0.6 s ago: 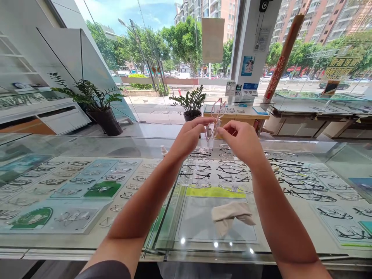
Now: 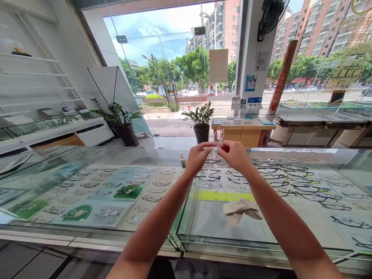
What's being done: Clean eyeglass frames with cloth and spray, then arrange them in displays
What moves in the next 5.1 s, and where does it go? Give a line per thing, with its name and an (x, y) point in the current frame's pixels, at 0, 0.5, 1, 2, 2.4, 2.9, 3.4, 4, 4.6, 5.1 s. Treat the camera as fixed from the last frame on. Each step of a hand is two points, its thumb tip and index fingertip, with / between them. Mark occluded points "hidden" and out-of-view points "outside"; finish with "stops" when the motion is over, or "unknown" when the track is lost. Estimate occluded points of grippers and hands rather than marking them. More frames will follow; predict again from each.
pink thin-rimmed eyeglasses: (217, 146) (221, 163) (220, 163) (222, 163) (220, 158) (224, 162) (223, 162) (208, 157) (220, 161) (221, 164)
left hand: (213, 147)/(215, 145) (222, 165)/(222, 166) (220, 163)/(222, 165) (221, 164)/(222, 166) (218, 162)/(218, 164) (223, 166)/(223, 168) (223, 166)/(223, 167) (209, 155)/(209, 156) (220, 164)/(222, 167) (220, 165)/(215, 159)
right hand: (218, 150)/(223, 155) (222, 168)/(226, 173) (223, 168)/(226, 173) (226, 167)/(228, 172) (240, 156)/(239, 156) (224, 164)/(229, 163) (230, 165)/(229, 164) (231, 164)/(234, 166) (218, 171)/(217, 165) (218, 171)/(218, 164)

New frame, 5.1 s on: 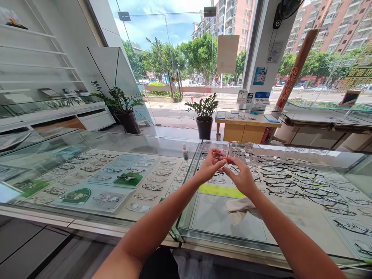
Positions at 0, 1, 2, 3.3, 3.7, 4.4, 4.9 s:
pink thin-rimmed eyeglasses: (227, 159) (234, 154) (222, 163) (237, 151) (241, 150) (250, 144) (249, 145)
small spray bottle: (185, 153) (207, 154) (213, 160) (186, 148) (187, 151) stops
left hand: (227, 160)/(221, 154) (207, 143)/(209, 150) (216, 150)/(216, 163) (192, 152)/(188, 148) unknown
right hand: (224, 167)/(224, 159) (231, 161)/(228, 158) (224, 166)/(219, 167) (238, 154)/(232, 154) (242, 152)/(236, 152) (250, 146)/(244, 146) (249, 148)/(243, 147)

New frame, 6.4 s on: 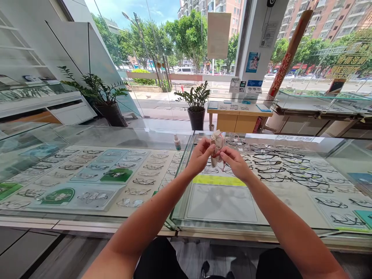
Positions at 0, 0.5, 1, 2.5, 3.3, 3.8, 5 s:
beige cleaning cloth: (216, 147) (214, 150) (214, 151) (212, 156) (214, 157) stops
left hand: (215, 144)/(212, 149) (217, 145)/(207, 141) (219, 146)/(219, 143) (221, 150)/(218, 151) (218, 153)/(221, 148) (223, 153)/(219, 152) (219, 151)/(221, 149)
right hand: (220, 152)/(216, 157) (218, 155)/(214, 160) (220, 154)/(214, 160) (219, 157)/(215, 164) (225, 153)/(222, 161) (222, 155)/(219, 164) (226, 152)/(224, 160)

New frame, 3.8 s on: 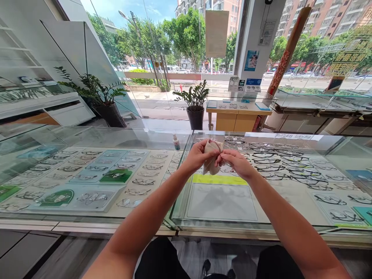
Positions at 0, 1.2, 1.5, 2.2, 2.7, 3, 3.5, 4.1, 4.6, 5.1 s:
pink thin-rimmed eyeglasses: (218, 154) (220, 154) (219, 154) (218, 155) (218, 156) (220, 153) (228, 140) (225, 145) stops
beige cleaning cloth: (212, 157) (215, 156) (213, 157) (211, 159) (211, 159) (215, 155) (220, 164) (219, 165) stops
left hand: (222, 152)/(218, 151) (218, 150)/(220, 149) (221, 151)/(218, 149) (219, 147)/(216, 151) (217, 144)/(215, 153) (211, 139)/(215, 148) (219, 148)/(220, 160) (222, 151)/(224, 161) (225, 153)/(224, 161) (221, 148)/(223, 159)
right hand: (221, 154)/(218, 163) (224, 151)/(223, 159) (222, 152)/(221, 160) (220, 154)/(219, 163) (219, 155)/(218, 163) (224, 150)/(221, 158) (232, 142)/(227, 147) (229, 145)/(224, 148) (228, 145)/(223, 149) (225, 148)/(218, 147)

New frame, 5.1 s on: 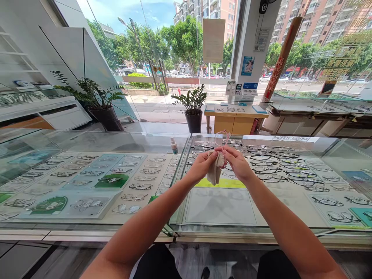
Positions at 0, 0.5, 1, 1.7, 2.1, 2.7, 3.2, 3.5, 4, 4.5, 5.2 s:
pink thin-rimmed eyeglasses: (221, 148) (221, 147) (221, 148) (222, 147) (222, 147) (223, 147) (223, 149) (224, 151) (224, 149) (223, 150) (217, 154)
beige cleaning cloth: (215, 167) (214, 167) (214, 166) (213, 167) (213, 166) (215, 169) (217, 172) (218, 172) (217, 171) (216, 172) (209, 162)
left hand: (219, 152)/(221, 162) (219, 153)/(220, 160) (219, 153)/(220, 160) (221, 158)/(223, 158) (222, 161)/(223, 157) (224, 166)/(226, 158) (222, 159)/(225, 164) (220, 157)/(224, 162) (226, 165)/(225, 163) (220, 152)/(224, 161) (203, 141)/(210, 145)

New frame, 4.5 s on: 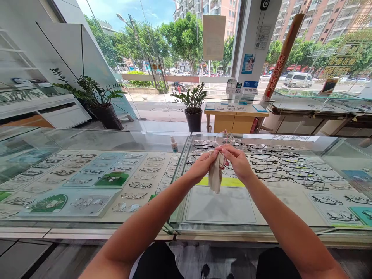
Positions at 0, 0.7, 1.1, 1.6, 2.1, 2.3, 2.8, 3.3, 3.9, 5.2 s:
pink thin-rimmed eyeglasses: (223, 149) (217, 153) (215, 153) (223, 147) (228, 143) (228, 144) (227, 143) (226, 144) (226, 143) (220, 149)
beige cleaning cloth: (216, 170) (209, 160) (209, 161) (216, 161) (220, 158) (218, 158) (217, 157) (217, 158) (219, 158) (215, 156)
left hand: (220, 151)/(224, 160) (203, 139)/(210, 143) (202, 141)/(211, 140) (212, 157)/(218, 148) (220, 154)/(221, 155) (220, 155)/(223, 150) (222, 155)/(223, 148) (222, 156)/(224, 150) (223, 157)/(224, 153) (223, 156)/(221, 153)
right hand: (222, 150)/(216, 152) (218, 153)/(212, 155) (216, 155)/(210, 156) (224, 148)/(219, 148) (229, 144)/(225, 144) (229, 145)/(224, 144) (227, 145)/(222, 145) (227, 146)/(222, 146) (228, 145)/(222, 146) (222, 150)/(221, 150)

